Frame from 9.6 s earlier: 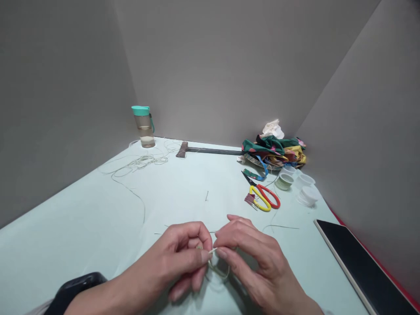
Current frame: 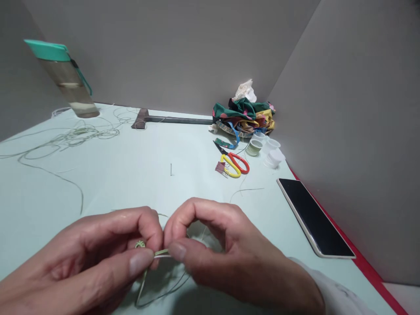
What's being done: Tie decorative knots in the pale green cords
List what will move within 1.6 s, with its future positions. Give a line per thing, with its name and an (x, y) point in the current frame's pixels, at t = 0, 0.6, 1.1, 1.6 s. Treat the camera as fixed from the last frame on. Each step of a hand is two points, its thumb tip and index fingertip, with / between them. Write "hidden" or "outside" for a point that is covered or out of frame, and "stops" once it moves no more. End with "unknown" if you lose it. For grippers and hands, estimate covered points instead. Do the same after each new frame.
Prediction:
pale green knotted cord bundle: (159, 255) (157, 248) (154, 243) (142, 245)
right hand: (146, 273)/(176, 252) (232, 177)/(243, 187) (199, 193)/(188, 197) (180, 227)/(156, 236)

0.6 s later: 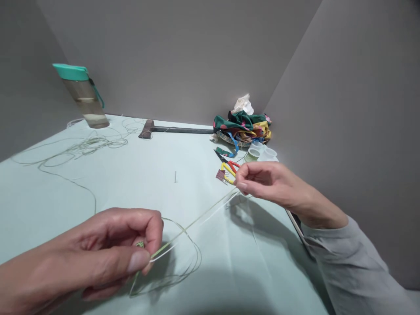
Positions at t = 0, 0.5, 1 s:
pale green knotted cord bundle: (167, 247) (169, 238) (159, 240)
right hand: (233, 184)/(242, 193) (205, 197)/(196, 200) (190, 226)/(169, 234)

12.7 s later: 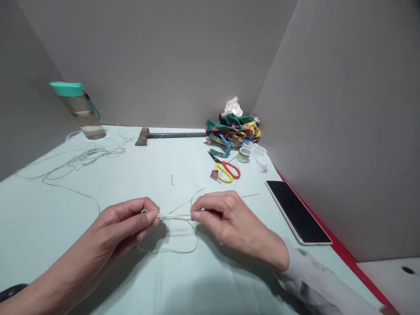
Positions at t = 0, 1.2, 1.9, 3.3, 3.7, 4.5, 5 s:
pale green knotted cord bundle: (172, 217) (170, 213) (180, 214) (176, 224) (174, 223) stops
left hand: (164, 210)/(151, 231) (163, 200)/(157, 218) (160, 194)/(153, 211) (173, 216)/(163, 238) (176, 216)/(167, 241) (172, 214)/(167, 250) (174, 216)/(166, 248)
right hand: (193, 213)/(194, 229) (209, 287)/(196, 237) (271, 245)/(257, 246) (179, 212)/(181, 217) (169, 230)/(170, 226) (179, 226)/(170, 231) (181, 224)/(175, 237)

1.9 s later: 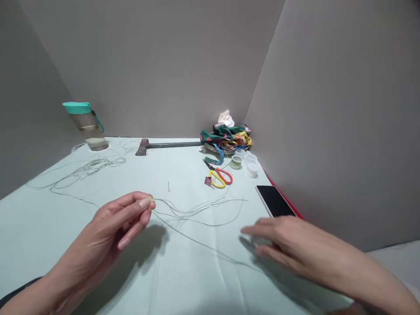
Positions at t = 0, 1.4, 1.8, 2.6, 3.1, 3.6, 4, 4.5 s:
pale green knotted cord bundle: (174, 214) (171, 224) (170, 224) (168, 224) (167, 224) (170, 224) (167, 225) (166, 223)
left hand: (157, 197)/(151, 213) (168, 217)/(160, 238) (171, 217)/(163, 240) (168, 216)/(163, 247) (169, 217)/(162, 246) (175, 224)/(168, 246) (171, 224)/(165, 243) (167, 219)/(161, 241)
right hand: (253, 241)/(242, 243) (174, 214)/(175, 218) (165, 230)/(166, 227) (173, 226)/(165, 231) (175, 224)/(170, 236) (176, 225)/(177, 238) (174, 225)/(170, 237) (169, 223)/(169, 233)

